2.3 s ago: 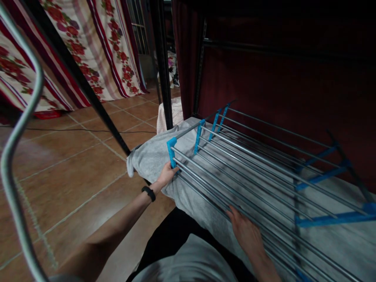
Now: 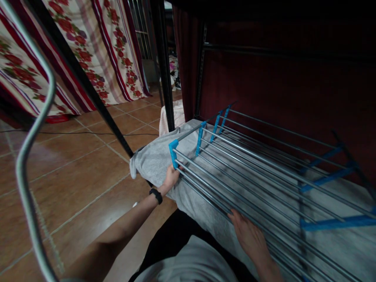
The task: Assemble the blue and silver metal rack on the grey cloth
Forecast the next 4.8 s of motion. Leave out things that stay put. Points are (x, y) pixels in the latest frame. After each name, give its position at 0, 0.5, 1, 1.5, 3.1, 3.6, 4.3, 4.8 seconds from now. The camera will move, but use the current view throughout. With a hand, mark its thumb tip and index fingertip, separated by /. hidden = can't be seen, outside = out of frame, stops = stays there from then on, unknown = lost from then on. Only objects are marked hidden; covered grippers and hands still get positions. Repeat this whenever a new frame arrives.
blue and silver metal rack: (254, 174) (254, 173) (245, 168) (247, 164) (259, 164) (254, 168) (249, 168) (246, 169)
left hand: (185, 167)/(181, 170) (184, 167)/(181, 168) (183, 174)/(180, 167) (183, 173)/(181, 172) (270, 205)/(280, 210) (286, 213)/(298, 217) (292, 212)/(310, 216) (291, 212)/(309, 216)
right hand: (233, 219)/(230, 214) (232, 217)/(230, 213) (259, 269)/(252, 250) outside (306, 231)/(308, 220) (304, 228)/(306, 220) stops

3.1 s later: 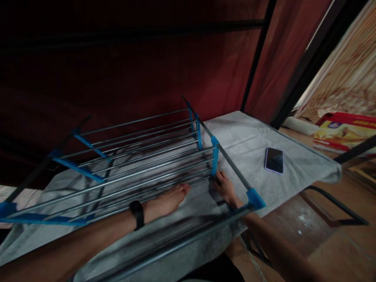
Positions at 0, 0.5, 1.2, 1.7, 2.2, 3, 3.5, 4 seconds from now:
blue and silver metal rack: (154, 172) (158, 175) (156, 178) (155, 181) (157, 182) (157, 182) (156, 182) (153, 180)
left hand: (183, 200)/(192, 192) (202, 183)/(209, 177) (203, 179)/(210, 171) (202, 180)/(210, 171) (202, 179)/(210, 169) (203, 179)/(210, 169) (203, 179)/(210, 170) (203, 186)/(208, 183)

